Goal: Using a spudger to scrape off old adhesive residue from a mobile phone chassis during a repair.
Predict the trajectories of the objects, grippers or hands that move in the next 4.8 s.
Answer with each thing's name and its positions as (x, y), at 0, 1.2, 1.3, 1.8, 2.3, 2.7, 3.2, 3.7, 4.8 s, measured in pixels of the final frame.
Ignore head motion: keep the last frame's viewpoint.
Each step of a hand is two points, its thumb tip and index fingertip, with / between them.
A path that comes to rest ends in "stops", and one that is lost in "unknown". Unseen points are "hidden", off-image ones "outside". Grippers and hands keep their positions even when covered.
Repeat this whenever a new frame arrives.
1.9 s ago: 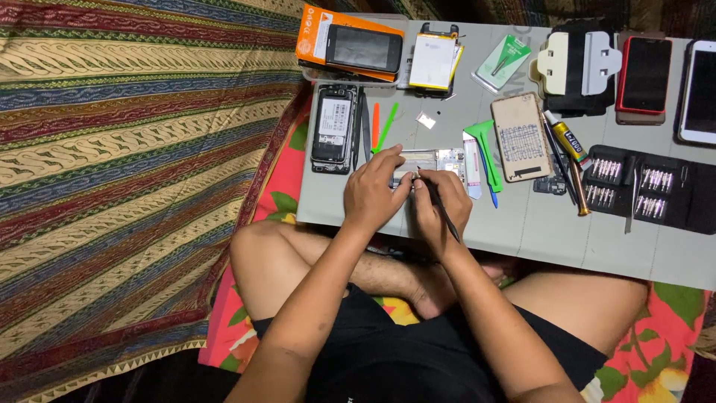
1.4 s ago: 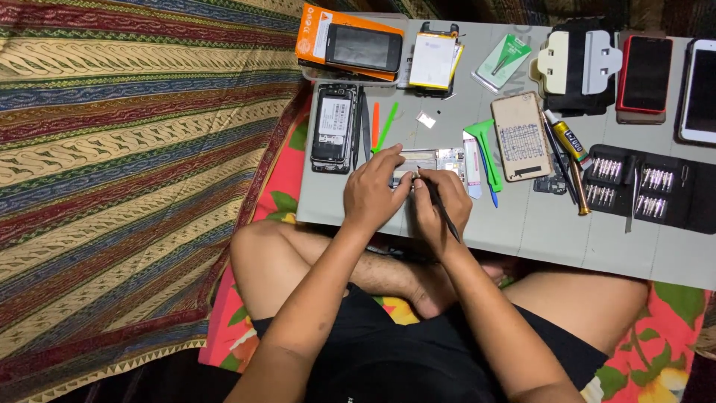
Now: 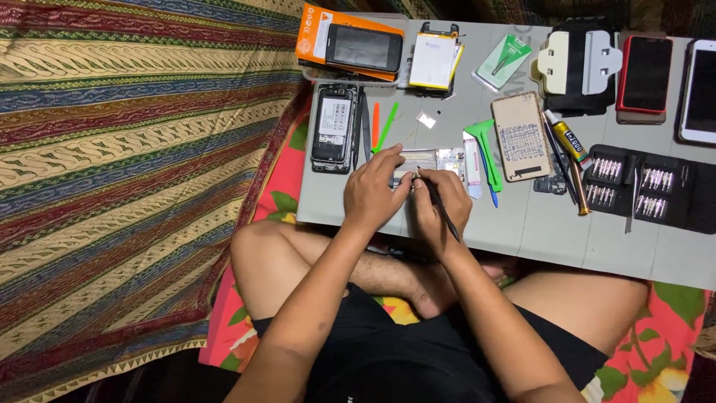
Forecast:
black spudger: (441, 206) (441, 206) (441, 205) (441, 206) (440, 206) (439, 207) (471, 190) (461, 193) (458, 189)
right hand: (419, 179)/(419, 174) (420, 179)/(420, 172) (420, 179)/(420, 173) (420, 178)/(420, 173) (419, 179)/(419, 173) (419, 178)/(416, 176) (443, 170)/(449, 167) (433, 176)/(439, 175) (428, 176)/(433, 173)

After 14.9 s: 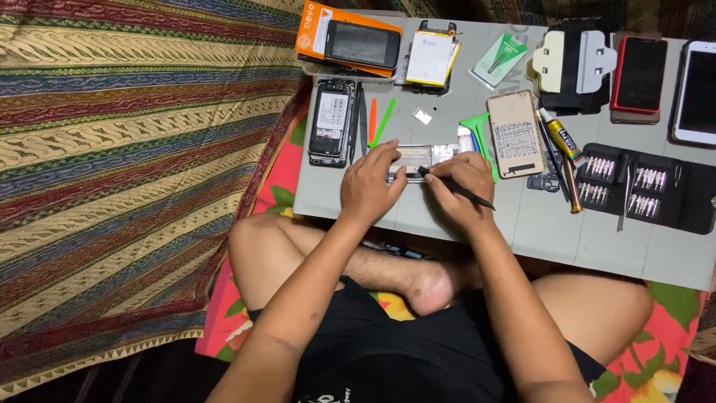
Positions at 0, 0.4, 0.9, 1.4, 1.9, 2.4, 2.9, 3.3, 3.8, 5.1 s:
right hand: (425, 175)/(431, 175) (425, 175)/(430, 174) (424, 174)/(429, 174) (426, 174)/(432, 174) (426, 175)/(431, 172) (424, 173)/(430, 172) (425, 174)/(432, 173) (429, 177)/(434, 176) (431, 181)/(436, 179) (424, 191)/(430, 186)

